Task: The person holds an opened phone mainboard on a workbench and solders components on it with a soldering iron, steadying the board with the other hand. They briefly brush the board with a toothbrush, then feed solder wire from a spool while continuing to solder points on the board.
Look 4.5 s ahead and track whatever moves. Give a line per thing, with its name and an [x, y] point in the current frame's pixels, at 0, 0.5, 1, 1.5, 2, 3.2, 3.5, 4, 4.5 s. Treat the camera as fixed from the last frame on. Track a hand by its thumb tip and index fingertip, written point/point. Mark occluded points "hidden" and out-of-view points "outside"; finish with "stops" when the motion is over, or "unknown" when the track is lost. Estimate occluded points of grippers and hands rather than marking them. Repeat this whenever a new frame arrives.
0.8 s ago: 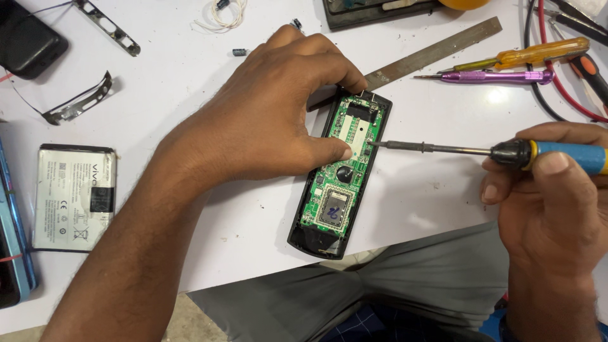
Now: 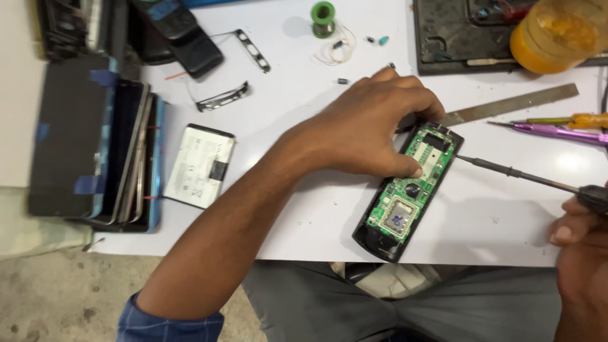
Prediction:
soldering iron with blue and yellow handle: [591, 197] [587, 169] [583, 138] [601, 208] [601, 231] [597, 225] [594, 225] [600, 223] [593, 226]
left hand: [409, 173]/[432, 119] [447, 82]/[436, 68] [424, 80]/[453, 42] [404, 168]/[439, 114] [395, 176]/[437, 122] stops

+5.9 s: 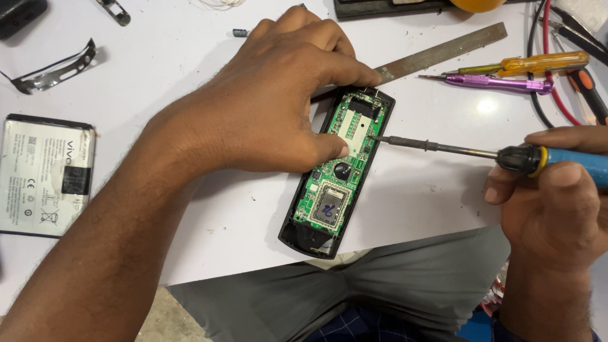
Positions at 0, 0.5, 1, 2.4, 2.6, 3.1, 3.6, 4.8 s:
soldering iron with blue and yellow handle: [517, 159] [515, 157] [529, 154] [516, 153] [516, 153] [526, 153] [525, 120] [506, 140]
right hand: [563, 168]/[535, 156] [561, 163]/[534, 154] [578, 163]/[541, 156] [559, 156]/[534, 151] [558, 155]/[533, 151] [575, 159]/[541, 154] [522, 154]/[557, 121] [514, 152]/[537, 140]

